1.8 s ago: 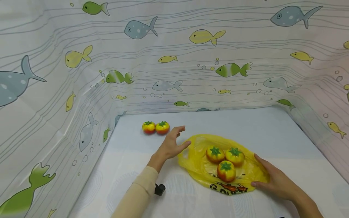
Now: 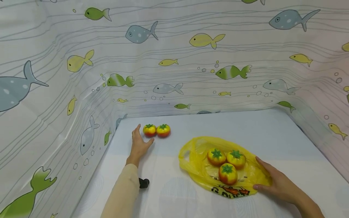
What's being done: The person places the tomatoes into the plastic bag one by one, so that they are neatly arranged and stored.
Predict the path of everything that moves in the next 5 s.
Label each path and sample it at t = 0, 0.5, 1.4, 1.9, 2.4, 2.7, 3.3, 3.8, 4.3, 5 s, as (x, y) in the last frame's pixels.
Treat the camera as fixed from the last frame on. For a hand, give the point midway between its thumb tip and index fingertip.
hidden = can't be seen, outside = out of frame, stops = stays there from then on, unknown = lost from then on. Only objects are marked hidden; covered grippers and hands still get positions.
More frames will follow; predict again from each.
yellow-red toy tomato: (150, 130) (150, 130) (150, 130) (148, 131) (152, 127) (156, 126) (172, 126) (184, 135) (197, 144) (208, 160)
left hand: (142, 132) (144, 131) (146, 129) (144, 131) (150, 127) (153, 126) (171, 127) (183, 136) (196, 145) (206, 162)

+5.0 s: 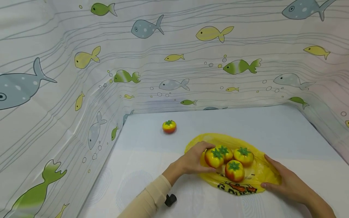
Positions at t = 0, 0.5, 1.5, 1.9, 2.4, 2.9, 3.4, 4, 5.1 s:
yellow-red toy tomato: (214, 157) (214, 162) (217, 166) stops
left hand: (212, 159) (213, 163) (214, 168) (211, 160) (201, 147) (191, 140) (184, 138) (175, 135) (165, 128)

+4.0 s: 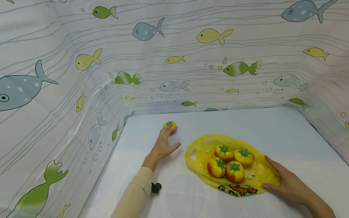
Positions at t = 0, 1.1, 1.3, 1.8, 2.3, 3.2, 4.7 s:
left hand: (175, 136) (166, 130) (165, 128) (166, 128) (167, 126) (166, 126) (171, 130)

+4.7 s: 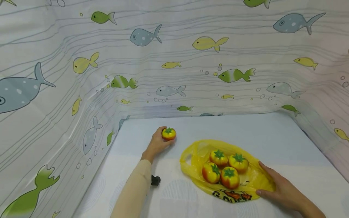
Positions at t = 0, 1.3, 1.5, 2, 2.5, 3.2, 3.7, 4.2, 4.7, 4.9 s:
yellow-red toy tomato: (169, 134) (186, 132) (190, 132) (194, 136) (203, 140) (225, 150) (249, 167) (252, 173) (253, 181) (253, 183)
left hand: (166, 134) (185, 132) (188, 133) (192, 137) (201, 142) (225, 152) (248, 168) (251, 175) (252, 182) (252, 184)

